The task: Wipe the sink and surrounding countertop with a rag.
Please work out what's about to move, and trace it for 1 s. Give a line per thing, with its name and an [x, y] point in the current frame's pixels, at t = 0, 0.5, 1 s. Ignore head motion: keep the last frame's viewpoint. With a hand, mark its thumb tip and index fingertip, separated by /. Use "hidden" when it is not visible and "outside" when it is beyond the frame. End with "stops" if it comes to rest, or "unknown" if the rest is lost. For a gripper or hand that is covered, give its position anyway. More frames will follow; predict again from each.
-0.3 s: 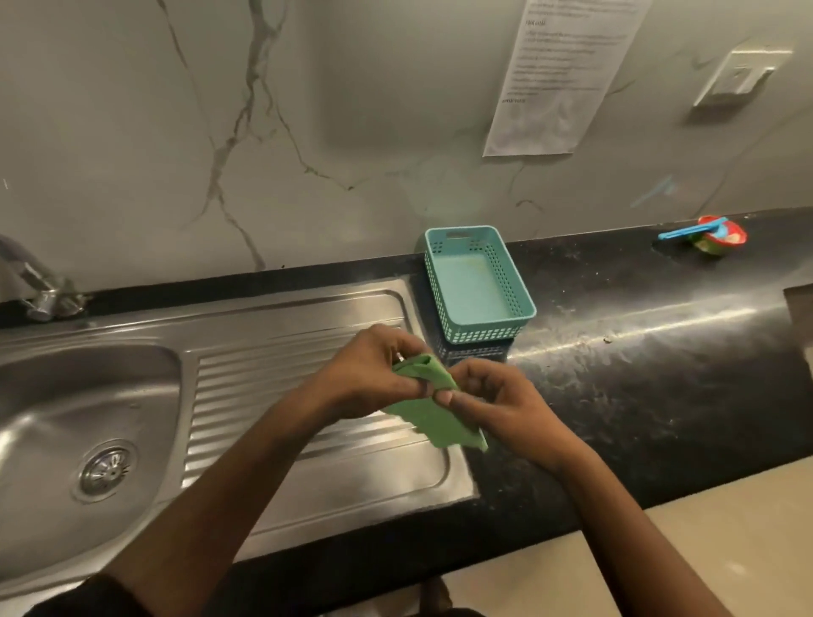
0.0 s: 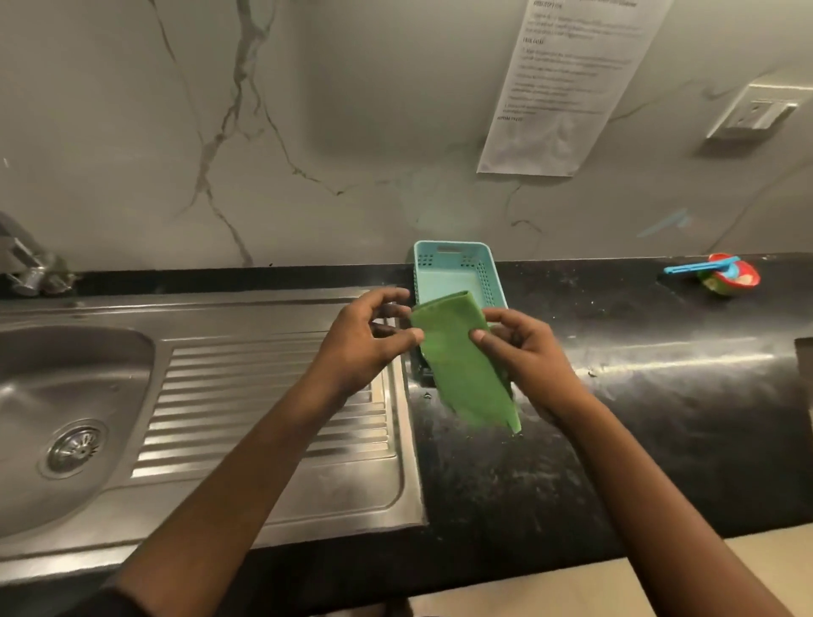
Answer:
green rag: [464, 360] [459, 283] [453, 309]
left hand: [421, 334]/[411, 295] [407, 360]/[405, 340] [383, 386]/[382, 365]
right hand: [476, 333]/[468, 320] [472, 260]/[464, 254] [466, 293]/[461, 272]

